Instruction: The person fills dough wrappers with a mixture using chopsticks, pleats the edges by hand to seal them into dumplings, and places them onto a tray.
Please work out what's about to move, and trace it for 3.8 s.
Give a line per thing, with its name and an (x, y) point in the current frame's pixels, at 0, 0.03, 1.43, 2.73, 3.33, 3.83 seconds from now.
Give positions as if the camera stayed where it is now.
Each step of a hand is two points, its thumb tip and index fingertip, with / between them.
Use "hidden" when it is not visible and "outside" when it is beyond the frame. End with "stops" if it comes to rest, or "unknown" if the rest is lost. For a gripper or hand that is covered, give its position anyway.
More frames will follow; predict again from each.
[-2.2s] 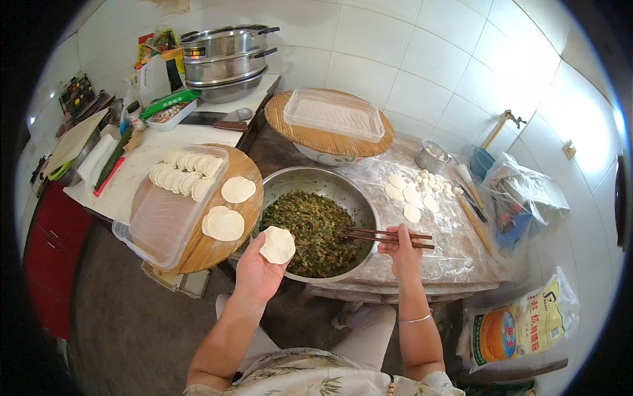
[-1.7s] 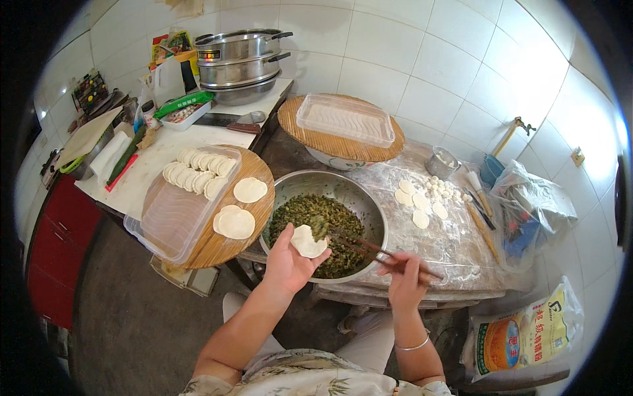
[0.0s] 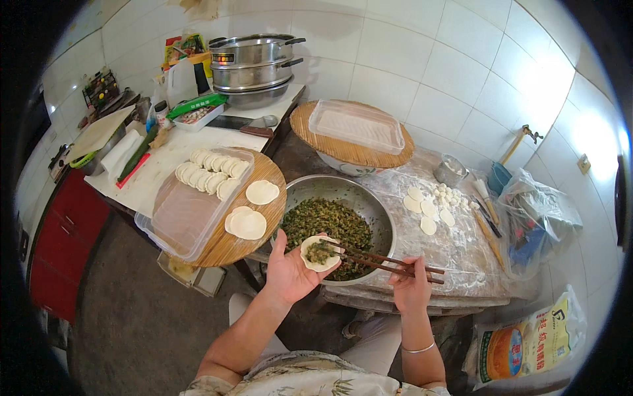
round dough dumpling wrapper: (319, 253) (319, 252) (307, 260) (342, 301) stops
left hand: (279, 230)/(327, 234) (278, 229)/(327, 233) (277, 243)/(308, 243) (341, 313)/(344, 287) stops
right hand: (422, 260)/(407, 263) (423, 260)/(408, 264) (376, 272)/(381, 276) (365, 306)/(362, 299) (365, 303)/(366, 295) (366, 310)/(368, 299)

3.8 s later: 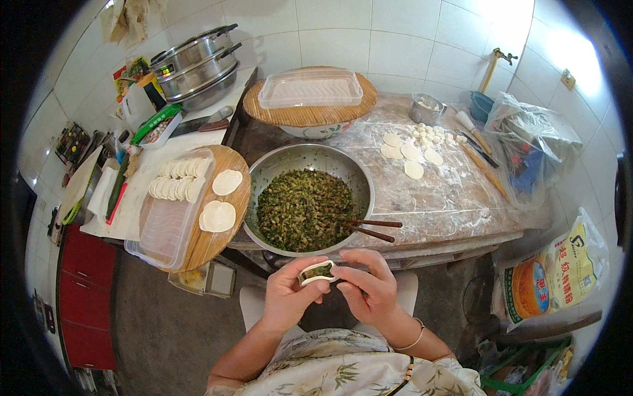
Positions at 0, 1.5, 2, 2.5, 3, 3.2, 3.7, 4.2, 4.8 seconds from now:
round dough dumpling wrapper: (318, 273) (322, 273) (325, 273) (327, 274) (327, 275) (327, 275) (328, 277) (331, 280) (334, 278)
left hand: (325, 283)/(323, 259) (322, 283)/(322, 259) (319, 282)/(326, 260) (325, 281)/(330, 261) (326, 281)/(329, 261) (324, 279)/(326, 259) (329, 279)/(328, 259) (326, 278)/(330, 259) (341, 288)/(337, 261)
right hand: (345, 278)/(344, 266) (340, 275)/(342, 263) (344, 271)/(344, 265) (341, 270)/(344, 263) (340, 270)/(339, 262) (338, 275)/(337, 262) (338, 274)/(339, 266) (338, 272)/(338, 262) (343, 265)/(344, 264)

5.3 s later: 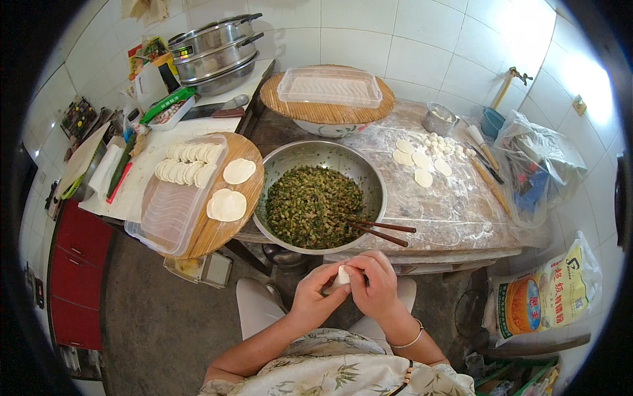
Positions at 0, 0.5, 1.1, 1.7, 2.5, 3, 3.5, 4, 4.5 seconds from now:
round dough dumpling wrapper: (340, 278) (334, 276) (330, 275) (331, 272) (331, 272) (328, 272) (322, 273) (319, 273) (324, 276)
left hand: (347, 287)/(345, 263) (342, 284)/(340, 256) (337, 282)/(331, 247) (333, 279)/(325, 246) (333, 279)/(327, 252) (331, 284)/(326, 251) (325, 283)/(322, 252) (322, 282)/(320, 256) (328, 284)/(327, 260)
right hand: (351, 267)/(349, 261) (350, 266)/(349, 261) (346, 262)/(346, 259) (344, 258)/(343, 255) (340, 259)/(339, 255) (337, 260)/(336, 256) (330, 259)/(329, 256) (327, 260)/(327, 254) (333, 261)/(333, 256)

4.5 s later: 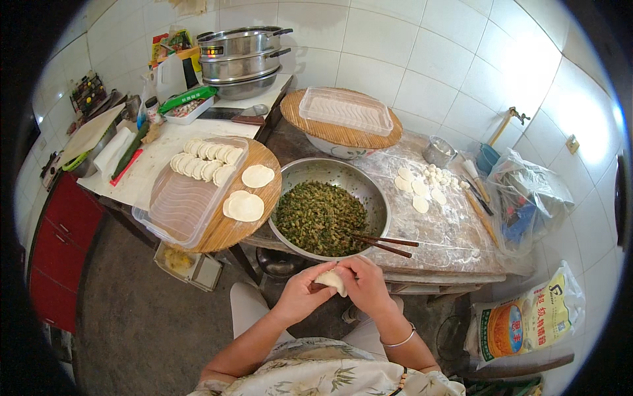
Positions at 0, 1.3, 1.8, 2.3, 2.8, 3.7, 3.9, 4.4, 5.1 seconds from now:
round dough dumpling wrapper: (331, 281) (327, 283) (323, 281) (320, 278) (313, 280) (158, 166) (167, 173) (169, 177) (164, 177)
left hand: (334, 289)/(334, 267) (332, 290)/(333, 269) (329, 286)/(331, 267) (328, 281)/(329, 268) (326, 282)/(326, 272) (163, 171)/(158, 161) (170, 180)/(171, 171) (165, 181)/(170, 175) (227, 182)/(233, 178)
right hand: (342, 268)/(341, 264) (342, 273)/(343, 270) (342, 274)/(342, 272) (340, 276)/(340, 271) (332, 276)/(333, 274) (333, 240)/(329, 237) (331, 243)/(328, 240) (330, 246)/(328, 243) (335, 246)/(333, 243)

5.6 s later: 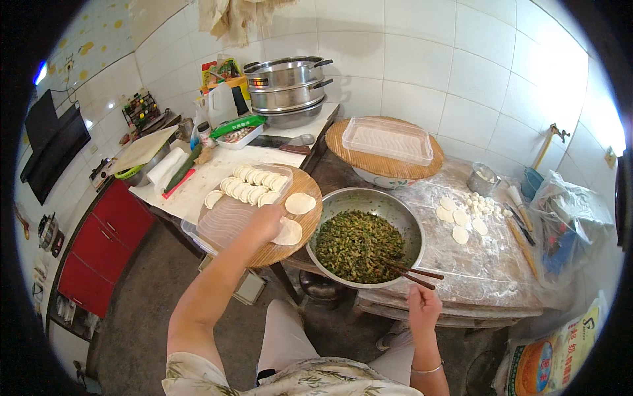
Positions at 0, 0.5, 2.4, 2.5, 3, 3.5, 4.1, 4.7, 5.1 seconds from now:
pair of dark wooden chopsticks: (411, 273) (415, 262) (365, 295) (382, 295) (405, 276) (405, 271) stops
round dough dumpling wrapper: (287, 233) (285, 206) (342, 256) (340, 253) (343, 251) (343, 251) (348, 258) stops
left hand: (280, 222)/(282, 218) (270, 202)/(278, 199) (312, 240)/(349, 242) (309, 238)/(347, 239) (310, 237)/(349, 235) (308, 237)/(349, 236) (309, 240)/(352, 241) stops
right hand: (413, 291)/(413, 285) (411, 256)/(411, 258) (369, 323)/(373, 307) (390, 316)/(395, 298) (445, 278)/(428, 276) (444, 269)/(428, 270) (446, 268)/(429, 270) (442, 271)/(427, 272) (440, 272)/(425, 272)

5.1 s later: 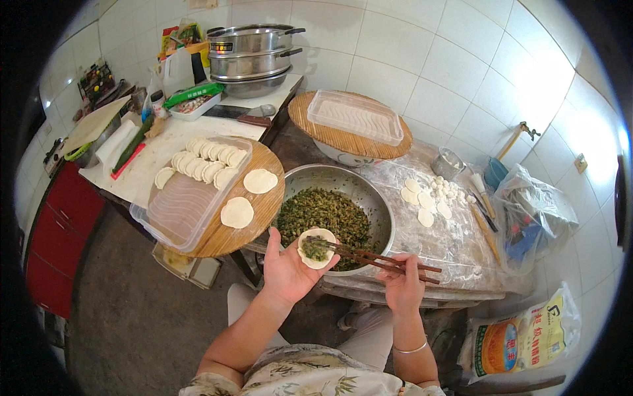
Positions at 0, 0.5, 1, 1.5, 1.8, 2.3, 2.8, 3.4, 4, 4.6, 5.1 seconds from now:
pair of dark wooden chopsticks: (377, 258) (381, 258) (379, 263) (385, 260) (403, 261) (388, 264) stops
round dough dumpling wrapper: (318, 247) (316, 249) (316, 249) (315, 248) (309, 250) (334, 277) (343, 298) (350, 301) (355, 306) (354, 310) (351, 312)
left hand: (271, 228)/(319, 228) (270, 229)/(318, 228) (270, 228)/(320, 227) (270, 228)/(317, 227) (267, 230)/(309, 227) (314, 260)/(346, 266) (348, 313)/(348, 282) (343, 313)/(342, 287) (349, 317)/(349, 292) (352, 320)/(355, 297) (355, 319)/(356, 299)
right hand: (414, 258)/(398, 258) (414, 257)/(401, 257) (411, 258)/(395, 261) (419, 260)/(405, 261) (417, 252)/(404, 255) (353, 299)/(357, 283) (350, 306)/(343, 293) (370, 308)/(369, 300) (376, 306)/(380, 300) (375, 310)/(378, 302) (370, 308)/(374, 302)

